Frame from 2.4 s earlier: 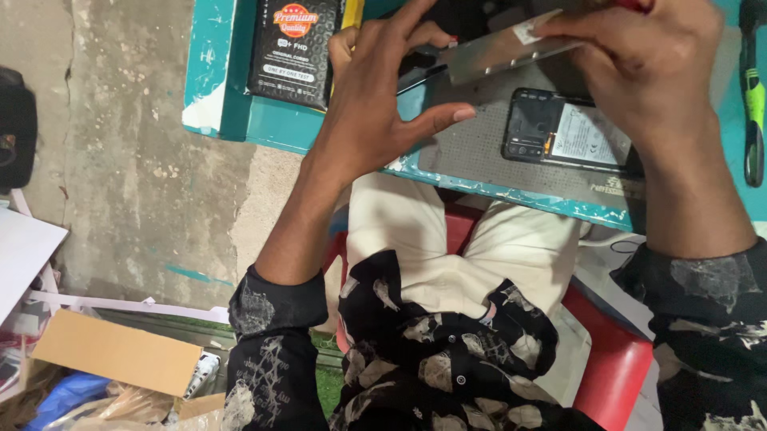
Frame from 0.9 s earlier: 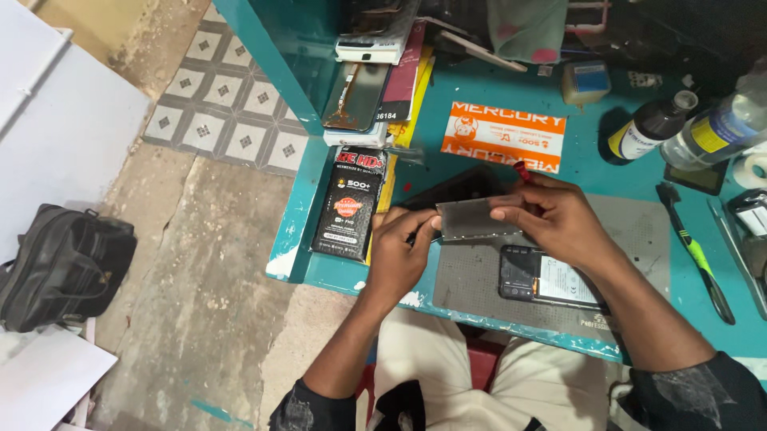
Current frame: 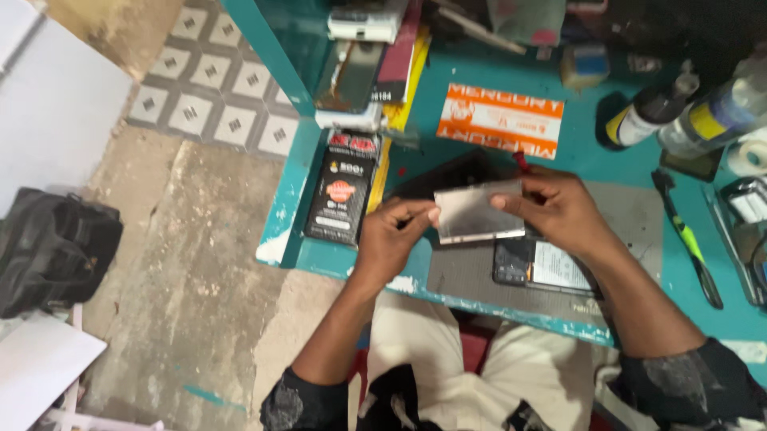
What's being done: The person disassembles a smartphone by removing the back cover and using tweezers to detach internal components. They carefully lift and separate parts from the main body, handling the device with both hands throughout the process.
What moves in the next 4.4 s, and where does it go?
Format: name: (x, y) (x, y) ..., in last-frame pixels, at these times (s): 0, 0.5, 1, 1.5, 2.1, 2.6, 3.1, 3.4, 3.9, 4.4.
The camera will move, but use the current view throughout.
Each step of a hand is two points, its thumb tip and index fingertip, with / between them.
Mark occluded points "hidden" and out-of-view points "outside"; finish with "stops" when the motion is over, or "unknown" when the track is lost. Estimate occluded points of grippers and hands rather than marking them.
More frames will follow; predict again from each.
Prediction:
thin silver metal plate: (482, 213) (485, 207) (485, 199) (527, 168) (597, 180) (598, 199) (605, 202) stops
red precision screwdriver: (523, 166) (536, 171) (535, 166) (595, 163) (626, 196) (651, 222) (646, 220) (676, 218) (637, 246) (634, 255)
open smartphone with exposed battery: (546, 266) (546, 266) (546, 266) (546, 266) (546, 266) (546, 266) (549, 248) stops
left hand: (436, 212)/(436, 207) (437, 213)/(439, 203) (436, 208)/(440, 198) (433, 203)/(441, 190) (459, 219)/(474, 200) (514, 283)/(512, 203) (509, 279)/(500, 194) stops
right hand: (493, 198)/(507, 202) (498, 193)/(502, 193) (490, 184)/(498, 184) (555, 162)/(563, 171) (628, 189)/(625, 177) (641, 221)/(631, 196) (651, 242)/(629, 208) (662, 247)/(638, 206) (633, 261)/(635, 219) (640, 276)/(639, 251)

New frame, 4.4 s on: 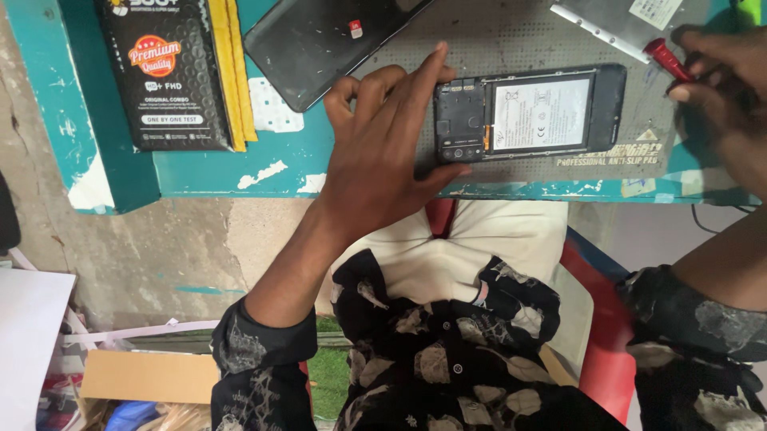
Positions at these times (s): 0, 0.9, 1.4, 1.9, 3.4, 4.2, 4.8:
red precision screwdriver: (675, 66) (669, 76) (661, 75) (705, 71) (736, 65) stops
silver metal tweezers: hidden hidden hidden hidden hidden (684, 166) (611, 147)
left hand: (464, 176)/(433, 55) (462, 174)/(435, 64) (456, 177)/(435, 68) (458, 180)/(436, 70) (452, 173)/(440, 64) stops
right hand: (677, 98)/(684, 59) (668, 103)/(679, 71) (661, 100)/(676, 85) (673, 97)/(665, 104) (755, 55)/outside (643, 165)/(626, 134) (570, 141)/(579, 124)

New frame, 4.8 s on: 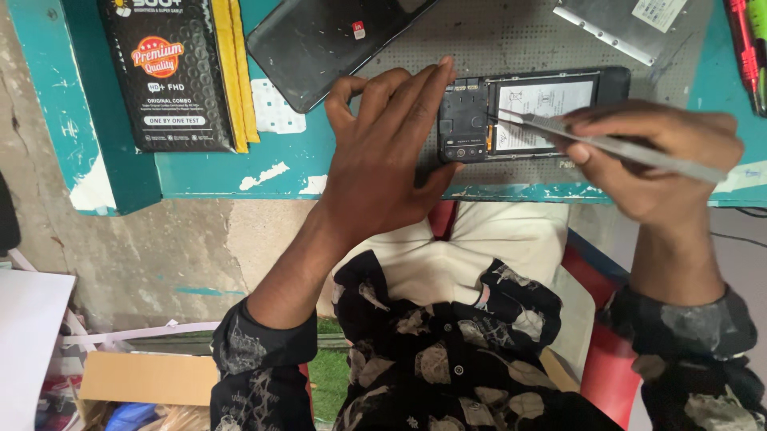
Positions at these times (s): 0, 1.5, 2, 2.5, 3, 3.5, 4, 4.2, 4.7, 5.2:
silver metal tweezers: (617, 146) (610, 147) (571, 222) (553, 234) (544, 260) (548, 228) (561, 210) (599, 196) (611, 171) (611, 192)
left hand: (452, 169)/(443, 62) (447, 173)/(457, 96) (442, 168)/(457, 85) (444, 165)/(454, 86) (445, 167)/(456, 86) (443, 166)/(454, 87) (441, 173)/(457, 87) (440, 168)/(458, 89) (445, 171)/(460, 95) (441, 172)/(463, 93)
right hand: (574, 140)/(584, 122) (568, 140)/(575, 138) (557, 198)/(569, 194) (543, 199)/(555, 191) (534, 220)/(533, 214) (532, 205)/(533, 205) (558, 209)/(576, 190) (584, 201)/(611, 185) (563, 162)/(591, 162) (557, 165)/(587, 170)

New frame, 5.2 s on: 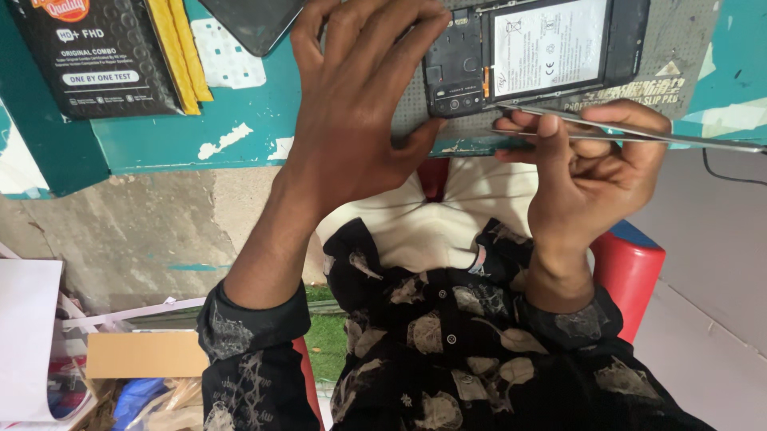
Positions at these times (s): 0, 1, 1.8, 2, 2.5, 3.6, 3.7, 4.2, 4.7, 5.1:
open smartphone with exposed battery: (535, 50) (529, 56) (540, 49) (536, 49) (522, 44) (520, 44) (520, 45) (507, 48) (498, 52) (493, 51)
silver metal tweezers: (629, 132) (600, 119) (594, 115) (586, 116) (683, 89) (711, 17) stops
left hand: (421, 127)/(438, 23) (425, 128)/(437, 30) (428, 126)/(408, 1) (426, 124)/outside (415, 122)/outside (431, 116)/outside (432, 119)/outside (439, 124)/outside (439, 122)/outside (437, 125)/outside
right hand: (556, 110)/(591, 113) (565, 104)/(556, 106) (557, 107)/(565, 103) (561, 108)/(568, 103) (713, 86)/(712, 66) unknown

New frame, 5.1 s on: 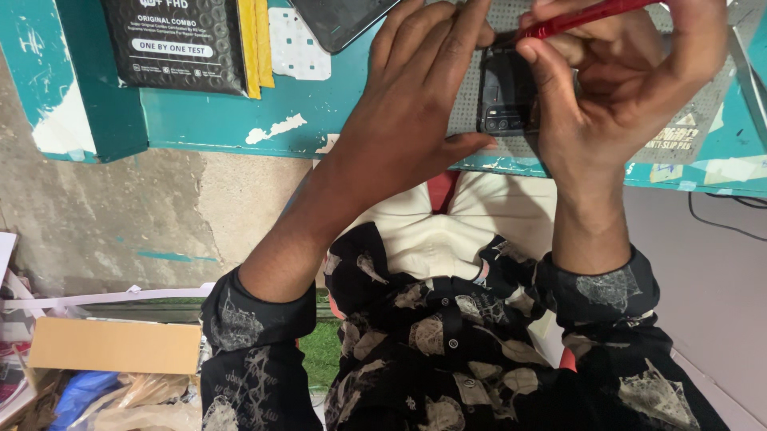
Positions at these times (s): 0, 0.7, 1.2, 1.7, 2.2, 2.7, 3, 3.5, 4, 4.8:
red precision screwdriver: (581, 17) (578, 20) (554, 31) (552, 22) (548, 18) (541, 12) (544, 12) (545, 10) (543, 9) (553, 26)
open smartphone with exposed battery: (569, 84) (570, 85) (572, 85) (575, 85) (573, 89) (571, 86) (572, 84) (574, 84) (566, 86) (581, 95)
left hand: (484, 142)/outside (489, 145)/outside (493, 145)/outside (491, 145)/outside (488, 137)/(484, 2) (443, 76)/(478, 36) (453, 76)/(479, 39) (459, 78)/(480, 38) (472, 67)/(482, 35) (480, 65)/(478, 45)
right hand: (517, 21)/outside (517, 17)/outside (487, 23)/outside (530, 15)/outside (524, 10)/outside (530, 16)/outside (537, 15)/outside (512, 24)/outside (515, 17)/outside (515, 39)/outside

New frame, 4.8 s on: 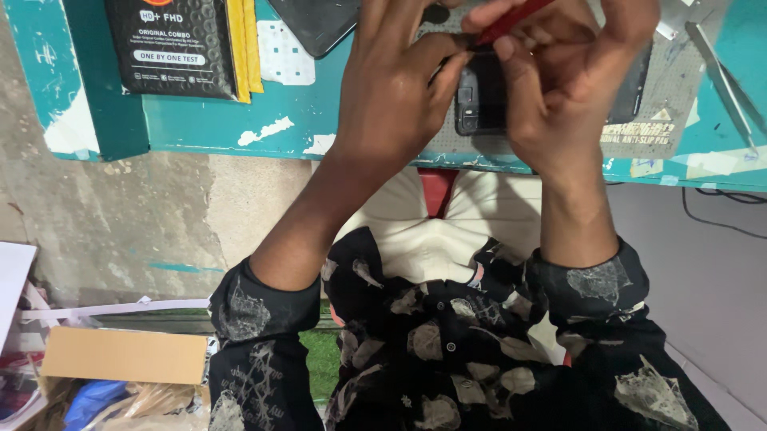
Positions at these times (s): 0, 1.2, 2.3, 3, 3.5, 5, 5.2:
red precision screwdriver: (515, 18) outside (663, 2) (708, 20) (677, 41) (649, 51) (649, 51)
open smartphone with exposed battery: (551, 84) (547, 86) (547, 86) (554, 76) (552, 78) (572, 75) (575, 79)
left hand: (459, 62)/(455, 44) (402, 17)/(397, 1) (361, 2)/outside (476, 144)/(473, 38) (467, 146)/(469, 37) (476, 135)/(475, 46) (475, 127)/(473, 55)
right hand: (488, 35)/outside outside (602, 30)/outside (687, 71)/(727, 6) (657, 95)/(684, 42) (497, 156)/(514, 99) (507, 157)/(513, 105)

